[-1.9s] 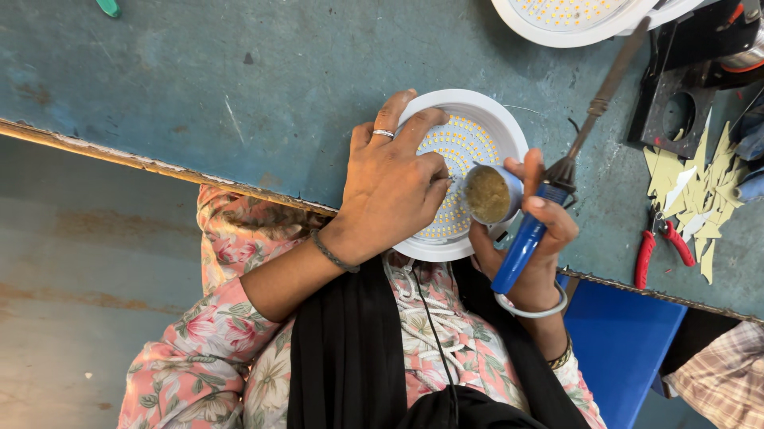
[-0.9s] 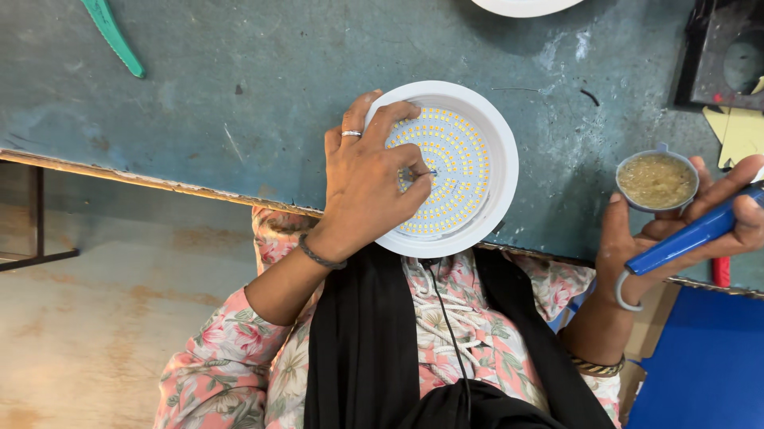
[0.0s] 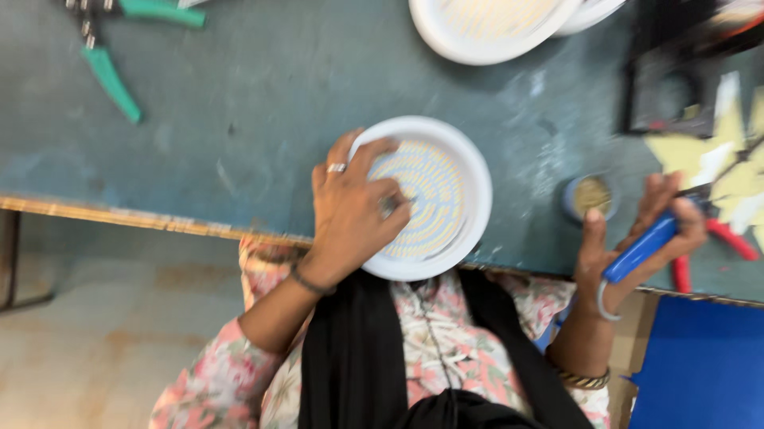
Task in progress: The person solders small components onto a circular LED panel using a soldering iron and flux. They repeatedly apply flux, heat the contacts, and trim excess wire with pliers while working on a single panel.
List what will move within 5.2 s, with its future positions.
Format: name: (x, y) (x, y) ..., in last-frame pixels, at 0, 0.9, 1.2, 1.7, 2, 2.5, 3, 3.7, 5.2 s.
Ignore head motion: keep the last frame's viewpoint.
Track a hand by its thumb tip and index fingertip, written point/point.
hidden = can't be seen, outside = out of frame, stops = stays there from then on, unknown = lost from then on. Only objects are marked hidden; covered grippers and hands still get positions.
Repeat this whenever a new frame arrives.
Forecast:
blue-handled soldering iron: (671, 222) (606, 180) (606, 177) (651, 183) (665, 208) (659, 231) (588, 249) (562, 242) (553, 235)
right hand: (593, 207)/(663, 206) (599, 158)/(592, 154) (599, 153)/(589, 151) (678, 174)/(654, 162) (694, 196)/(664, 192) (702, 229)/(663, 229) (607, 244)/(638, 229) (559, 234)/(587, 220) (545, 225)/(551, 221)

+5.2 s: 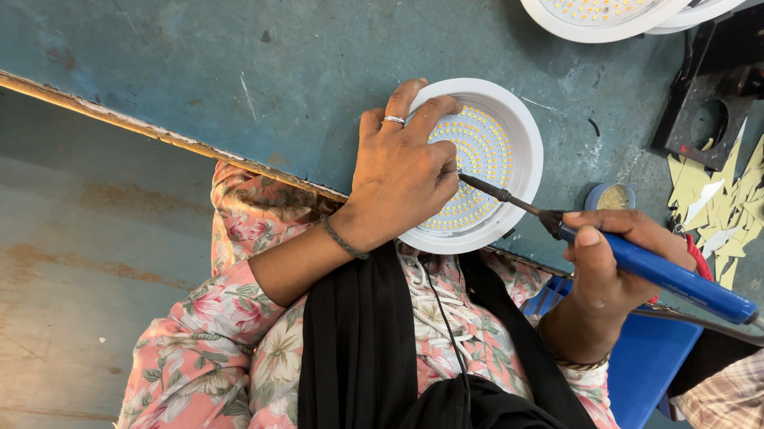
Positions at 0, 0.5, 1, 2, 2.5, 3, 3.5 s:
blue-handled soldering iron: (591, 237) (597, 238) (600, 236) (660, 160) (679, 174) (602, 236) (588, 228)
right hand: (590, 227)/(588, 224) (602, 228)/(640, 219) (602, 222)/(594, 221) (673, 144)/(656, 142) (698, 160)/(680, 155) (614, 223)/(602, 223) (592, 213)/(581, 214)

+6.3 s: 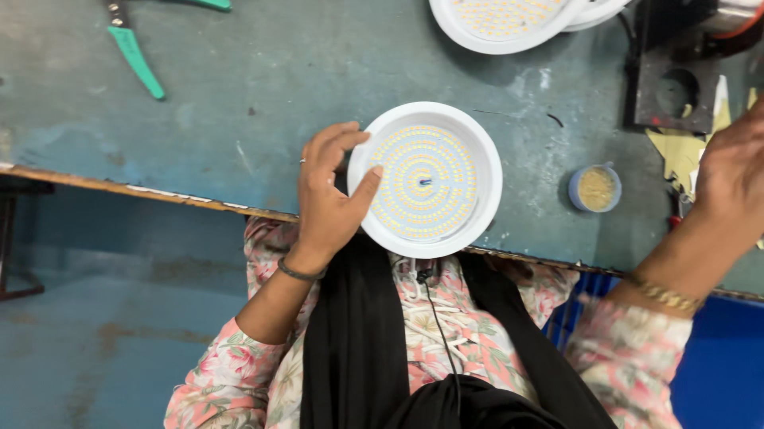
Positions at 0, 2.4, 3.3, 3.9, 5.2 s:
white round LED panel with LED grid and black cable: (504, 14) (477, 5) (428, 204) (432, 204) (438, 194)
left hand: (381, 171)/(367, 136) (497, 38)/outside (411, 276)/(431, 248) (436, 211)/(427, 200) (419, 202)/(426, 196)
right hand: outside (629, 210)/(636, 194) (479, 221)/(486, 201) (479, 222)/(483, 207) (479, 210)/(487, 190)

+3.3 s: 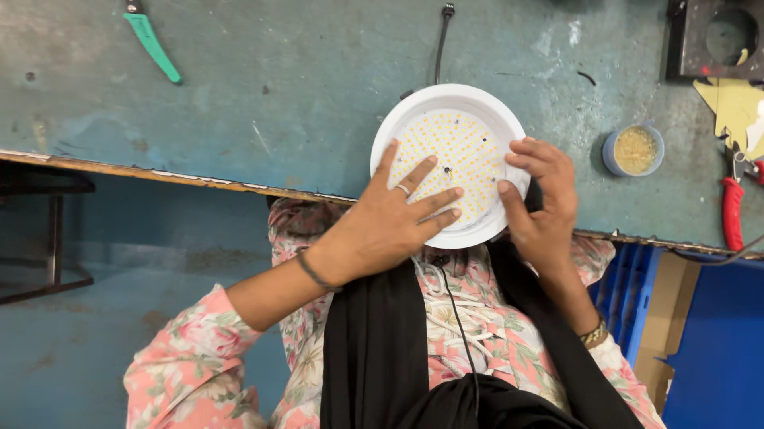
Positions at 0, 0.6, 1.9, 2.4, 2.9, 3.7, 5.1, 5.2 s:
white round LED panel with LED grid and black cable: (450, 167) (454, 168) (460, 156) (458, 159) (460, 151) (460, 147) (465, 142) (463, 140)
left hand: (434, 244)/(455, 214) (459, 176)/(448, 166) (440, 168)/(448, 160) (437, 163)/(436, 163) (448, 155)/(444, 149) (456, 155)/(450, 149) (460, 155)/(459, 143) (463, 149)/(463, 135)
right hand: (504, 184)/(512, 161) (505, 186)/(509, 168) (505, 174)/(512, 151) (505, 179)/(509, 157) (492, 186)/(466, 160) (500, 175)/(473, 144) unknown

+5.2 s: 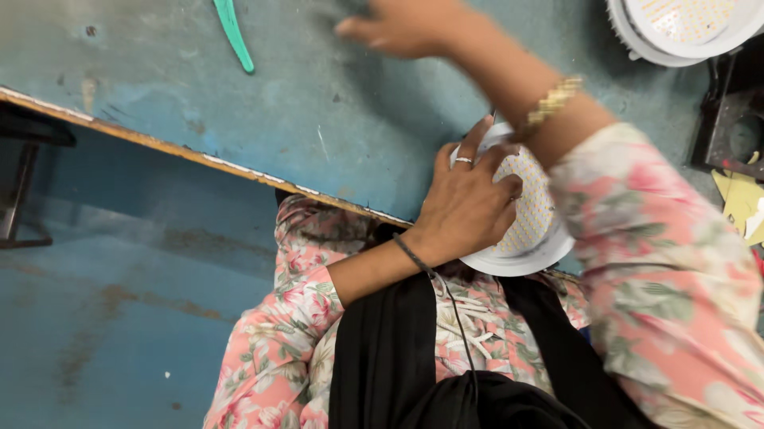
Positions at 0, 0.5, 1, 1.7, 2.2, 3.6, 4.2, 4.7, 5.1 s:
white round LED panel with LED grid and black cable: (516, 199) (489, 199) (492, 203) (504, 201) stops
red-handled cutting pliers: hidden hidden (712, 267) (578, 278) (555, 246) (542, 244) (540, 244) (617, 167) (609, 170)
left hand: (508, 203)/(510, 190) (479, 208)/(484, 201) (486, 209)/(478, 205) (494, 202)/(485, 199) (499, 201)/(486, 199) (496, 202)/(484, 200) (494, 201)/(483, 201) (493, 205)/(484, 200) (486, 199)/(481, 195)
right hand: (331, 32)/(344, 7) (678, 202)/(691, 168) (680, 279)/(749, 270) (603, 308)/(557, 263) (560, 252)/(532, 253) (554, 251)/(524, 247) (546, 253)/(531, 261) (610, 199)/(598, 180) (606, 208)/(596, 143)

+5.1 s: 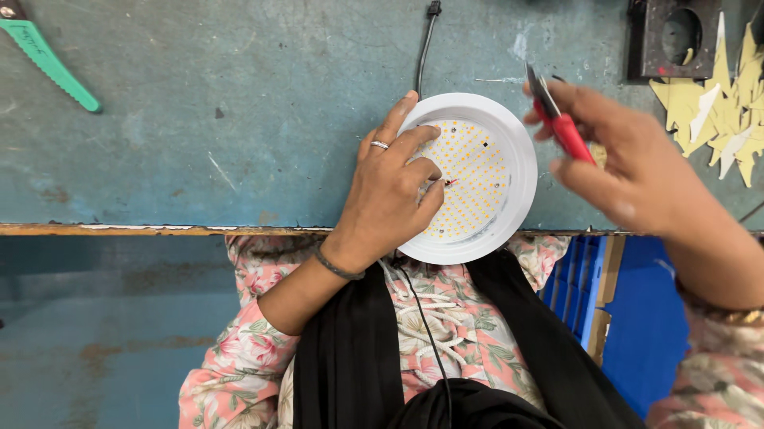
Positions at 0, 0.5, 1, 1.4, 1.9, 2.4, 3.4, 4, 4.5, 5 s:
red-handled cutting pliers: (557, 122) (519, 189) (527, 186) (522, 192) (517, 201) (517, 198) (526, 177) (546, 169) (524, 181) (524, 182)
left hand: (437, 182)/(431, 179) (440, 170)/(434, 170) (445, 183)/(444, 182) (450, 172)/(442, 172) (456, 174)/(451, 170) (462, 173)/(459, 168) (460, 173)/(455, 169) (458, 176)/(454, 176) (457, 171)/(455, 169) (460, 172)/(456, 168)
right hand: (562, 168)/(538, 96) (547, 215)/(504, 203) (556, 211)/(506, 184) (549, 212)/(506, 205) (531, 210)/(506, 213) (526, 212)/(505, 216) (538, 196)/(520, 190) (574, 189)/(540, 183) (529, 202)/(511, 182) (529, 202)/(511, 177)

